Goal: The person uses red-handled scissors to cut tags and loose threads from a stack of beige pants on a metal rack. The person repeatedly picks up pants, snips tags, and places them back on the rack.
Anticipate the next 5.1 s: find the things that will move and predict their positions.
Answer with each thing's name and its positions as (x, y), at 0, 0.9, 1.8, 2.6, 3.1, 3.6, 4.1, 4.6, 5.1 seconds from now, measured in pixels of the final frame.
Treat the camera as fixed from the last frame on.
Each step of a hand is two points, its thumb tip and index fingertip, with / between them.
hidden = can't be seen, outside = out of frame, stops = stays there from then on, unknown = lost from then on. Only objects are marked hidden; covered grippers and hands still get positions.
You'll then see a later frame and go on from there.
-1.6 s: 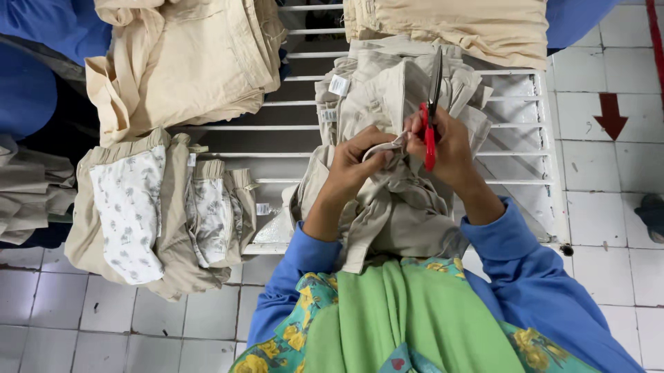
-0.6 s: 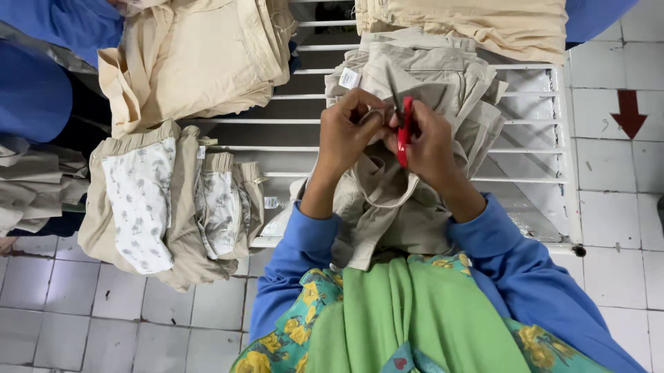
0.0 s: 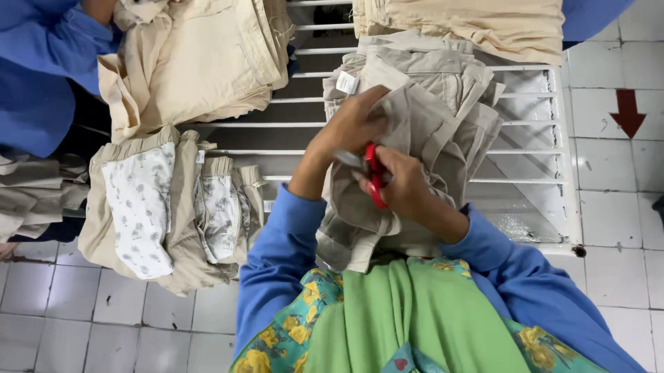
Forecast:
red-handled scissors: (368, 172) (371, 168) (418, 95) (477, 64) (460, 47) (391, 166) (417, 137) (388, 168) (364, 204)
beige pants: (384, 181) (362, 181) (361, 182) (366, 218) (337, 228) stops
beige pants: hidden (408, 74) (408, 74) (419, 120) (415, 114) (423, 118) (413, 121) (402, 138) (396, 154)
left hand: (387, 125)/(395, 99) (342, 174)/(343, 166) (345, 138)/(350, 127) (300, 239)/(302, 241) (357, 142)/(365, 126) (397, 123)/(389, 99) (392, 127)/(389, 113) (354, 92)/(337, 66) (374, 112)/(380, 87)
right hand: (356, 181)/(370, 168) (352, 184)/(361, 175) (394, 109)/(407, 106) (459, 73)/(471, 68) (457, 71)/(468, 65) (393, 165)/(403, 159) (401, 140)/(414, 134) (374, 178)/(382, 172) (352, 216)/(363, 209)

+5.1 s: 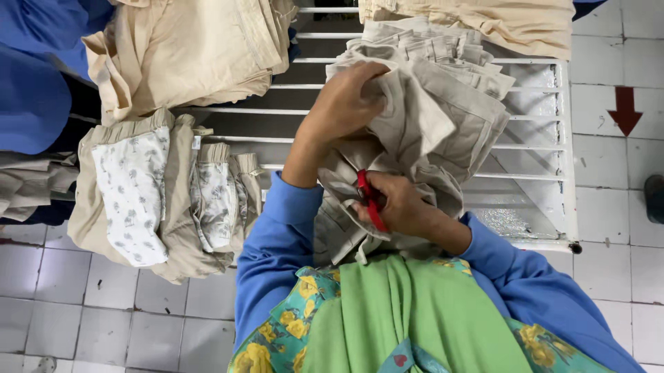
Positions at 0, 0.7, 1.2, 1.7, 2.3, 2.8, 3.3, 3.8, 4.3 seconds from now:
red-handled scissors: (366, 195) (438, 121) (499, 102) (462, 105) (467, 160) (429, 180) (407, 196) (425, 191) (534, 85)
beige pants: (405, 145) (377, 170) (385, 169) (369, 212) (377, 237) (377, 237) (377, 237) (377, 237) hidden
beige pants: hidden hidden (439, 87) (428, 119) (449, 134) (429, 137) (415, 150) (429, 150) (431, 178)
left hand: (380, 99)/(387, 72) (335, 229)/(332, 213) (335, 127)/(331, 127) (294, 247)/(313, 244) (421, 155)/(420, 139) (396, 161)/(396, 143) (369, 175)/(381, 155) (421, 122)/(403, 125) (387, 226)/(359, 227)
right hand: (354, 207)/(366, 200) (404, 143)/(418, 139) (459, 114)/(465, 115) (473, 119)/(461, 106) (438, 174)/(456, 165) (406, 189)/(422, 186) (395, 200)/(408, 196) (402, 205)/(417, 199) (509, 102)/(517, 88)

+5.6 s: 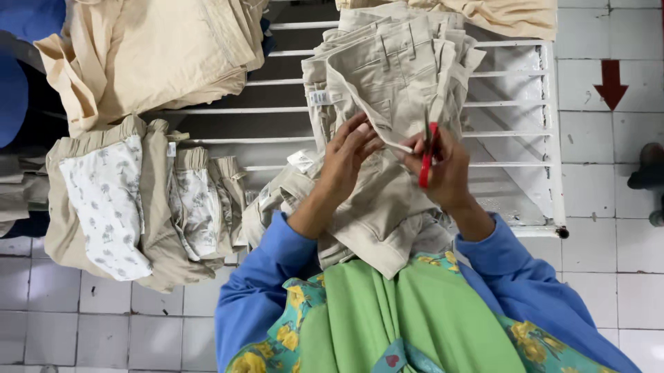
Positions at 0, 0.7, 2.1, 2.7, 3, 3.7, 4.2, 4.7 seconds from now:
red-handled scissors: (427, 147) (404, 155) (443, 132) (365, 192) (422, 131) (429, 125) (419, 135) (372, 172)
beige pants: (394, 114) (383, 121) (376, 132) (389, 127) (401, 121) (399, 124) (396, 127) (390, 125)
left hand: (364, 128)/(365, 115) (374, 143)/(372, 131) (385, 164)/(387, 136) (345, 126)/(340, 107) (356, 137)/(351, 125) (377, 157)/(382, 136) (370, 158)/(371, 138) (330, 127)/(336, 127)
right hand: (396, 152)/(417, 150) (386, 157)/(400, 152) (424, 156)/(451, 136) (350, 200)/(356, 188) (392, 139)/(406, 142) (396, 142)/(406, 128) (436, 130)/(448, 118) (355, 197)/(368, 162)

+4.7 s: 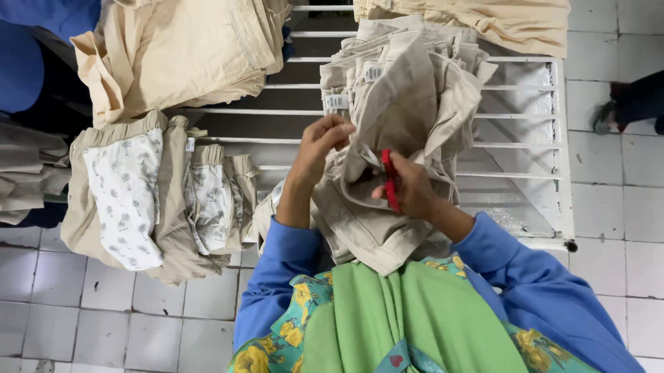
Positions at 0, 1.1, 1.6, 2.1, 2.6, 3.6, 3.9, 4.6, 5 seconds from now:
red-handled scissors: (385, 174) (453, 107) (444, 122) (369, 176) (393, 145) (439, 129) (392, 166) (405, 145) (432, 124)
beige pants: (405, 130) (403, 148) (405, 153) (406, 139) (404, 134) (402, 153) (405, 137) (404, 169) (396, 185)
left hand: (348, 127)/(353, 128) (396, 132)/(406, 120) (391, 133)/(397, 112) (363, 128)/(349, 120) (366, 128)/(364, 114) (395, 149)/(397, 116) (359, 157)/(372, 155) (378, 134)/(380, 122) (397, 162)/(401, 153)
right hand: (367, 198)/(382, 165) (416, 126)/(423, 116) (465, 131)/(473, 121) (352, 198)/(366, 168) (381, 146)/(389, 140) (437, 133)/(465, 126) (374, 186)/(389, 155) (390, 153)/(400, 142) (407, 153)/(412, 142)

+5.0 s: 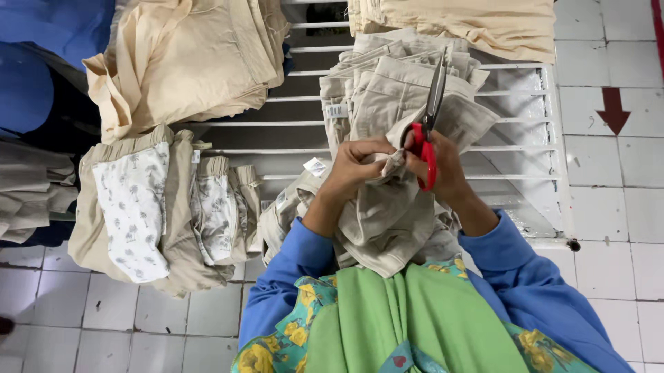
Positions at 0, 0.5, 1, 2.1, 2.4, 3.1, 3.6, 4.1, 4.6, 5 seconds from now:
red-handled scissors: (426, 126) (438, 134) (447, 97) (456, 109) (466, 116) (520, 100) (475, 85) (437, 165) (435, 150) (407, 184)
beige pants: (394, 186) (397, 183) (391, 184) (398, 185) (398, 178) (389, 199) (380, 200) (404, 236) stops
beige pants: (399, 91) (399, 91) (399, 91) (399, 91) (399, 91) (399, 91) (415, 115) (425, 117) (418, 129) (415, 126)
left hand: (394, 164)/(397, 155) (390, 160)/(389, 128) (381, 148)/(387, 128) (412, 146)/(418, 132) (393, 119)/(403, 124) (374, 229)/(384, 233) (350, 260)/(354, 259) (396, 139)/(404, 167) (404, 177)/(389, 149) (397, 162)/(385, 137)
right hand: (403, 156)/(408, 145) (441, 138)/(466, 125) (448, 111)/(448, 86) (418, 137)/(425, 128) (447, 139)/(473, 110) (491, 112)/(503, 106) (472, 101)/(470, 94) (416, 170)/(435, 164) (403, 163)/(417, 149) (400, 176)/(405, 168)

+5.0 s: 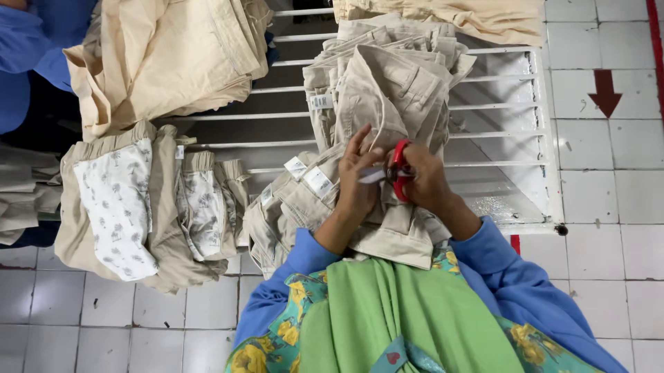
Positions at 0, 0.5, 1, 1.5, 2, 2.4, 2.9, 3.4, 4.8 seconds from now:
red-handled scissors: (392, 173) (415, 154) (426, 120) (436, 132) (435, 132) (369, 174) (395, 133) (393, 132) (411, 106)
beige pants: (392, 114) (387, 119) (390, 123) (390, 117) (377, 115) (385, 126) (391, 130) (385, 131) (372, 147)
left hand: (381, 152)/(369, 126) (389, 144)/(384, 134) (386, 149)/(393, 139) (374, 155)/(381, 131) (378, 157)/(386, 135) (357, 125)/(330, 112) (367, 128)/(365, 117) (374, 137)/(375, 129) (343, 102)/(344, 69)
right hand: (385, 165)/(390, 157) (396, 155)/(407, 148) (398, 145)/(406, 136) (452, 134)/(461, 115) (437, 134)/(460, 131) (351, 193)/(369, 167) (376, 141)/(387, 134) (384, 140)/(391, 130) (397, 120)/(408, 109)

